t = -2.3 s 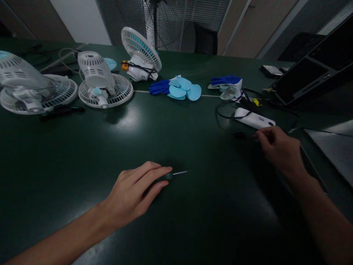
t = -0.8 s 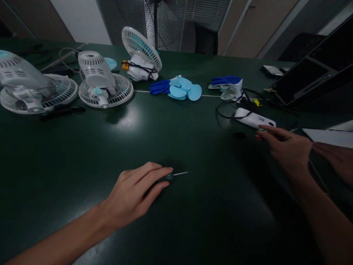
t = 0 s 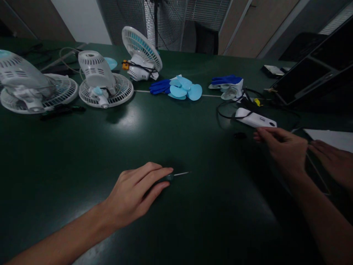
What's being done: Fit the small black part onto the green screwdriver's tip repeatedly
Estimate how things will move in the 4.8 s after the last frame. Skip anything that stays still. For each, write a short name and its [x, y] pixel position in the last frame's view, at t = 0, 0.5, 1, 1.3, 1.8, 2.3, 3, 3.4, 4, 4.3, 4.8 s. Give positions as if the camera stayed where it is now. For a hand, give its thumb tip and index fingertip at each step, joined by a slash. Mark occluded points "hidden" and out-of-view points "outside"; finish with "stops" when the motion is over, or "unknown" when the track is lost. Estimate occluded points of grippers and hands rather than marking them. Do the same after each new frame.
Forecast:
small black part: [240, 135] [240, 135] [240, 135] [240, 135] [240, 135] [240, 135] [193, 176] [190, 185] [189, 186] [189, 185] [236, 136]
left hand: [163, 184]/[172, 170] [163, 184]/[172, 170] [163, 184]/[172, 170] [163, 185]/[172, 170] [164, 184]/[172, 170] [163, 185]/[172, 170] [162, 184]/[172, 174] [164, 187]/[174, 179] [164, 184]/[174, 172] stops
right hand: [259, 130]/[259, 128] [258, 131]/[259, 126] [247, 136]/[245, 130] [245, 137]/[242, 131] [244, 137]/[242, 133] [242, 136]/[244, 132] [198, 181]/[194, 175] [194, 190]/[190, 184] [194, 192]/[189, 185] [195, 193]/[188, 185] [237, 141]/[236, 135]

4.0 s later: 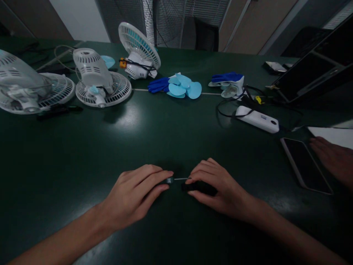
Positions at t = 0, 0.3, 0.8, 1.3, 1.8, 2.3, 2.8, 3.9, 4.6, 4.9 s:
small black part: [188, 187] [188, 186] [236, 134] [246, 131] stops
right hand: [193, 193]/[188, 186] [194, 194]/[187, 185] [237, 140]/[236, 134] [251, 145]/[257, 141] [255, 143]/[257, 141] [260, 144]/[261, 140] [260, 140]/[262, 137] [249, 131]/[250, 127] stops

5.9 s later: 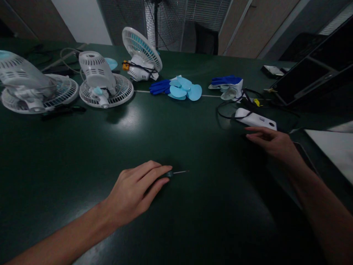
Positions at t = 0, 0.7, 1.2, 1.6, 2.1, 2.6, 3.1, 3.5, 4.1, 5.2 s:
green screwdriver: [169, 174] [168, 175] [168, 181] [173, 181] [169, 174] [170, 175] [170, 176] [170, 176] [169, 176] [165, 169]
small black part: [247, 132] [208, 157] [190, 179] [192, 183] [190, 182] [191, 183] [200, 169] [236, 135] stops
left hand: [163, 181]/[172, 168] [163, 182]/[172, 170] [165, 186]/[174, 177] [167, 187]/[176, 175] [163, 181]/[172, 167] [164, 182]/[173, 169] [165, 182]/[173, 169] [164, 183]/[173, 170] [164, 182]/[173, 169] [163, 174]/[171, 165]
right hand: [247, 137]/[247, 130] [214, 163]/[214, 155] [196, 187]/[192, 180] [195, 191]/[190, 183] [194, 189]/[187, 174] [198, 189]/[205, 181] [206, 173]/[201, 165] [238, 139]/[241, 132] [252, 143]/[260, 143] [249, 134]/[248, 129]

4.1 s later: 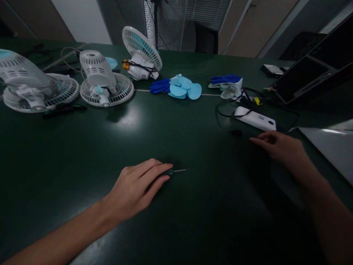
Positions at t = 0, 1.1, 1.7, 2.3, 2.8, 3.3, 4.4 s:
green screwdriver: [169, 172] [165, 166] stops
left hand: [164, 178]/[173, 166] [164, 170]/[171, 162] stops
right hand: [251, 141]/[259, 141] [248, 132]/[248, 127] [238, 134]/[236, 129] [236, 135]/[235, 129] [241, 133]/[238, 130] [241, 133]/[238, 130] [241, 132]/[238, 126]

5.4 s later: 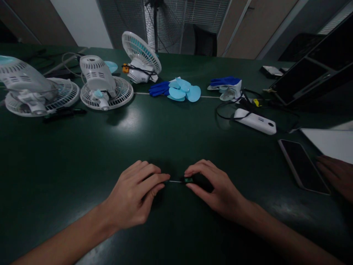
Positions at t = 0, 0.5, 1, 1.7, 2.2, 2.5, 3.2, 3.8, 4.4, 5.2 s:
green screwdriver: [165, 181] [168, 182] [170, 175] [191, 177] [204, 171] [230, 155] [234, 159] stops
small black part: [186, 180] [188, 180] [187, 181] hidden hidden hidden [125, 141] [127, 139] stops
left hand: [159, 183]/[170, 178] [162, 186]/[174, 177] [162, 182]/[171, 170] [187, 190]/[195, 171] [194, 185]/[193, 165] [204, 233]/[215, 200] [121, 159]/[135, 149] [109, 137]/[110, 129] [114, 140]/[115, 132] [109, 137]/[109, 131]
right hand: [192, 184]/[186, 176] [191, 186]/[185, 178] [191, 188]/[183, 172] [209, 170]/[202, 172] [213, 166]/[207, 163] [237, 140]/[229, 144] [231, 142]/[224, 145] stops

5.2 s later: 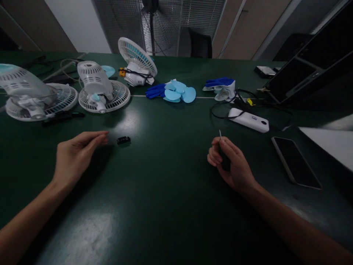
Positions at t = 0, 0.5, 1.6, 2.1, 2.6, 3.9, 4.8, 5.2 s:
green screwdriver: [224, 156] [224, 157] [223, 157] [223, 157] [224, 158] [215, 157] [200, 175] [201, 171]
small black part: [124, 140] [124, 140] [125, 139] [127, 136] [98, 132] [106, 133] [172, 172] [173, 172]
left hand: [105, 138]/[106, 132] [114, 139]/[112, 133] [124, 141]/[123, 137] [127, 137]/[123, 135] [97, 134]/[93, 130] [107, 139]/[104, 133] [172, 175]/[176, 171] [173, 176]/[177, 172]
right hand: [220, 141]/[215, 145] [220, 141]/[214, 146] [219, 142]/[214, 147] [218, 142]/[213, 147] [219, 143]/[213, 148] [212, 149]/[205, 145] [195, 180]/[189, 174] [196, 175]/[189, 168]

